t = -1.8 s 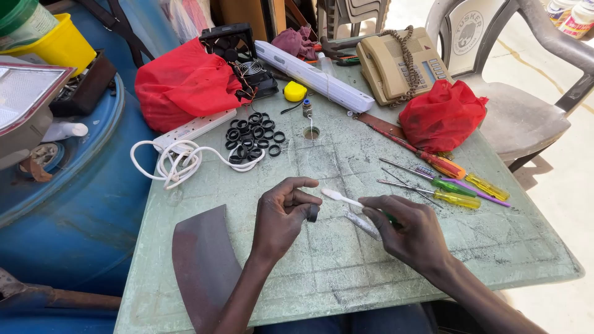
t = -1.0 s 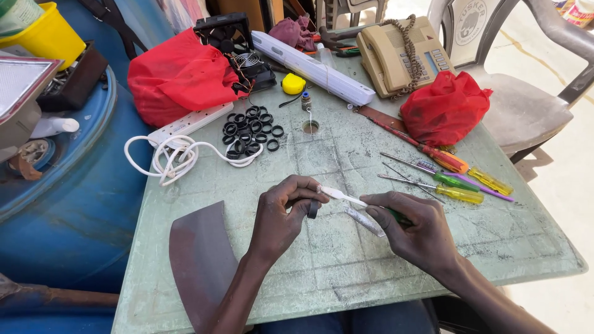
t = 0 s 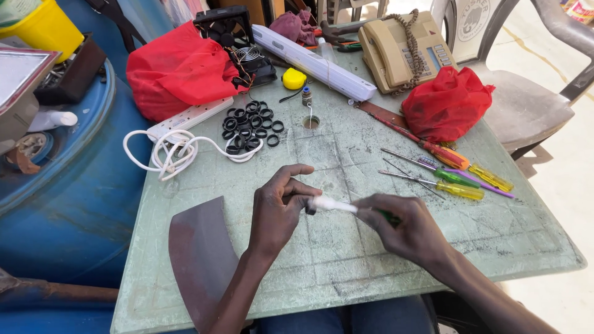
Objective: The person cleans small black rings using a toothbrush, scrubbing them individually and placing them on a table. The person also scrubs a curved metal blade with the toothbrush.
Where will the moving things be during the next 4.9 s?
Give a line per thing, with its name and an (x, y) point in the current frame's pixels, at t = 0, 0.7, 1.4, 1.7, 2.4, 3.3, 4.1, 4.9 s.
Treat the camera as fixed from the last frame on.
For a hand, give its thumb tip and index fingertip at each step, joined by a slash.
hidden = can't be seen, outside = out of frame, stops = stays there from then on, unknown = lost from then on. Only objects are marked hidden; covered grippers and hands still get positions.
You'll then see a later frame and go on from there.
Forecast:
white and green toothbrush: (355, 210) (358, 221) (349, 221) (345, 210) (346, 203) (323, 244) (344, 218) (367, 189)
small black ring: (310, 208) (303, 191) (291, 187) (297, 193) (311, 196) (300, 185) (324, 200) hidden
left hand: (316, 196)/(313, 171) (311, 184)/(314, 181) (296, 194)/(308, 173) (311, 203)/(307, 175) (290, 174)/(319, 182) (245, 178)/(299, 174) (340, 210)/(341, 176) (309, 211)/(334, 191)
right hand: (358, 212)/(349, 207) (361, 224)/(350, 225) (358, 228)/(345, 214) (353, 214)/(341, 206) (355, 216)/(346, 210) (325, 242)/(326, 246) (344, 214)/(343, 219) (375, 193)/(370, 195)

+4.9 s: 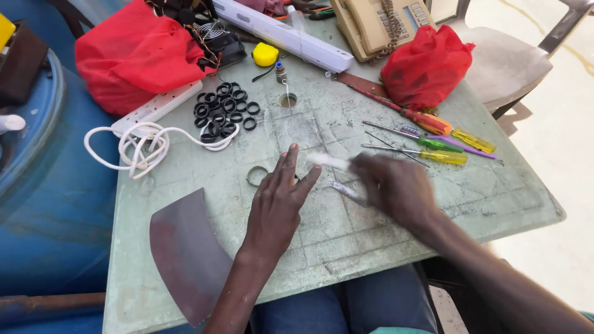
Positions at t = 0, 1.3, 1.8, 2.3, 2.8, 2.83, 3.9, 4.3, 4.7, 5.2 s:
white and green toothbrush: (349, 166) (347, 190) (349, 180) (352, 197) (342, 184) (349, 177) (350, 202) (356, 169) (341, 185) (355, 177)
small black ring: hidden (303, 183) (310, 185) (305, 187) (305, 180) (305, 178) (305, 181) (291, 171) (301, 176) (297, 167)
left hand: (292, 194)/(316, 172) (317, 195)/(310, 168) (316, 194)/(317, 169) (312, 193)/(316, 168) (307, 185)/(306, 169) (306, 184)/(306, 169) (306, 188)/(307, 170) (285, 174)/(296, 162) (291, 173)/(311, 172) (283, 168)/(296, 157)
right hand: (357, 170)/(352, 172) (350, 189)/(343, 187) (360, 179)/(351, 177) (363, 202)/(348, 203) (347, 189)/(340, 181) (353, 181)/(346, 172) (359, 201)/(340, 200) (359, 176)/(350, 158) (348, 189)/(335, 179) (355, 181)/(349, 167)

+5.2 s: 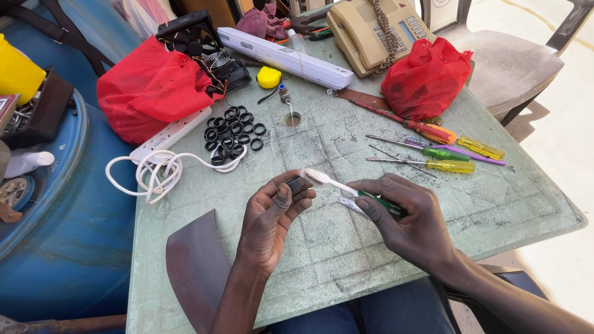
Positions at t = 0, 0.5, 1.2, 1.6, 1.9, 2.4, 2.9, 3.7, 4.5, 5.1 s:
white and green toothbrush: (353, 192) (348, 186) (346, 193) (342, 191) (346, 189) (340, 205) (340, 222) (330, 212) (335, 205) (343, 193)
small black ring: (299, 185) (301, 180) (158, 219) stops
small black ring: hidden hidden hidden hidden hidden (302, 208) (297, 212) (297, 211) (301, 217) (284, 204)
left hand: (285, 187)/(298, 175) (292, 183)/(311, 175) (159, 226)/(152, 206) (212, 163)/(207, 152) (226, 155)/(220, 143) (302, 213)/(301, 194) (302, 217)/(300, 200) (288, 209)/(297, 198) (290, 211)/(305, 207) (283, 209)/(284, 193)
right hand: (353, 197)/(346, 183) (360, 197)/(350, 184) (352, 202)/(346, 191) (349, 200)/(341, 190) (350, 193)/(343, 184) (348, 204)/(343, 204) (338, 217)/(333, 223) (334, 219)/(330, 216) (357, 206)/(338, 204) (354, 197)/(335, 191)

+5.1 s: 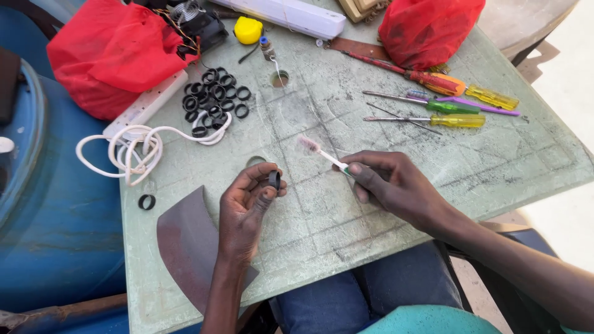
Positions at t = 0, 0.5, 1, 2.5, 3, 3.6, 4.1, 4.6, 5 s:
white and green toothbrush: (340, 165) (328, 181) (324, 184) (326, 180) (330, 184) (351, 184) (327, 189) (353, 155) (332, 183)
small black ring: (275, 181) (281, 186) (282, 193) (283, 197) (290, 194) (277, 191) (284, 193) (181, 198) (128, 212)
left hand: (273, 187)/(274, 168) (276, 194)/(275, 164) (276, 182)/(287, 174) (285, 190)/(296, 207) (285, 194)/(298, 178) (283, 202)/(276, 177) (271, 196)/(280, 176) (186, 195)/(173, 176) (137, 217)/(113, 199)
right hand: (353, 169)/(331, 164) (333, 184)/(322, 177) (333, 186)/(321, 181) (355, 175)/(325, 175) (368, 183)/(329, 180) (357, 181)/(337, 207) (333, 191)/(323, 183) (360, 161)/(356, 157) (340, 191)/(329, 177)

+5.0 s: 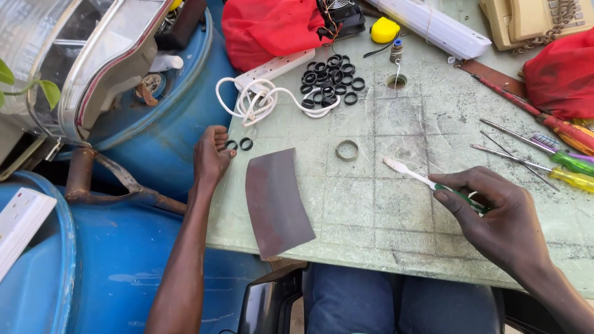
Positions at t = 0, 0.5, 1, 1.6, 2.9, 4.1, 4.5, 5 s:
white and green toothbrush: (431, 184) (440, 183) (459, 170) (477, 169) (504, 152) (528, 143) (523, 144) (519, 146)
small black ring: (231, 146) (246, 144) stops
curved grey and blue blade: (276, 201) (276, 201) (276, 201) (304, 205) (430, 143) (407, 197) stops
left hand: (236, 152)/(226, 131) (230, 132)/(233, 125) (315, 117)/(286, 98) (323, 181)/(268, 157) (421, 182)/(438, 116) (398, 160)/(398, 168) (325, 99)/(333, 82) (353, 110)/(350, 98)
right hand: (436, 194)/(430, 178) (446, 192)/(439, 177) (462, 180)/(464, 161) (476, 175)/(480, 156) (502, 158)/(508, 141) (529, 152)/(532, 138) (523, 153)/(527, 138) (518, 154)/(521, 140)

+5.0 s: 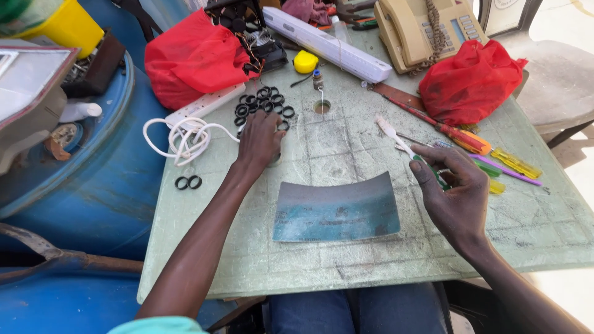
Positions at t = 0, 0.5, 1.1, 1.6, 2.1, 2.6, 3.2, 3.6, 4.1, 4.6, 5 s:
white and green toothbrush: (411, 154) (409, 156) (397, 184) (371, 199) (373, 208) (369, 203) (369, 217) (382, 189) (363, 204) (366, 206) (371, 205)
small black ring: hidden (305, 139) (254, 218) (310, 195) (331, 197) (322, 194) (324, 200) (327, 201) (324, 198) (314, 199) (314, 199)
left hand: (284, 135)/(279, 124) (305, 143)/(300, 139) (273, 218)/(266, 208) (298, 196)/(312, 184) (329, 199)/(336, 182) (318, 196)/(324, 183) (323, 205)/(327, 187) (323, 208)/(324, 189) (319, 204)/(321, 186) (320, 207)/(314, 200) (312, 202)/(312, 194)
right hand: (412, 161)/(412, 149) (409, 159)/(411, 144) (378, 200)/(387, 194) (372, 203)/(369, 194) (378, 208)/(370, 208) (378, 205)/(370, 199) (372, 217)/(360, 232) (392, 194)/(383, 185) (373, 209)/(361, 195) (371, 210)/(359, 196) (375, 209)/(366, 195)

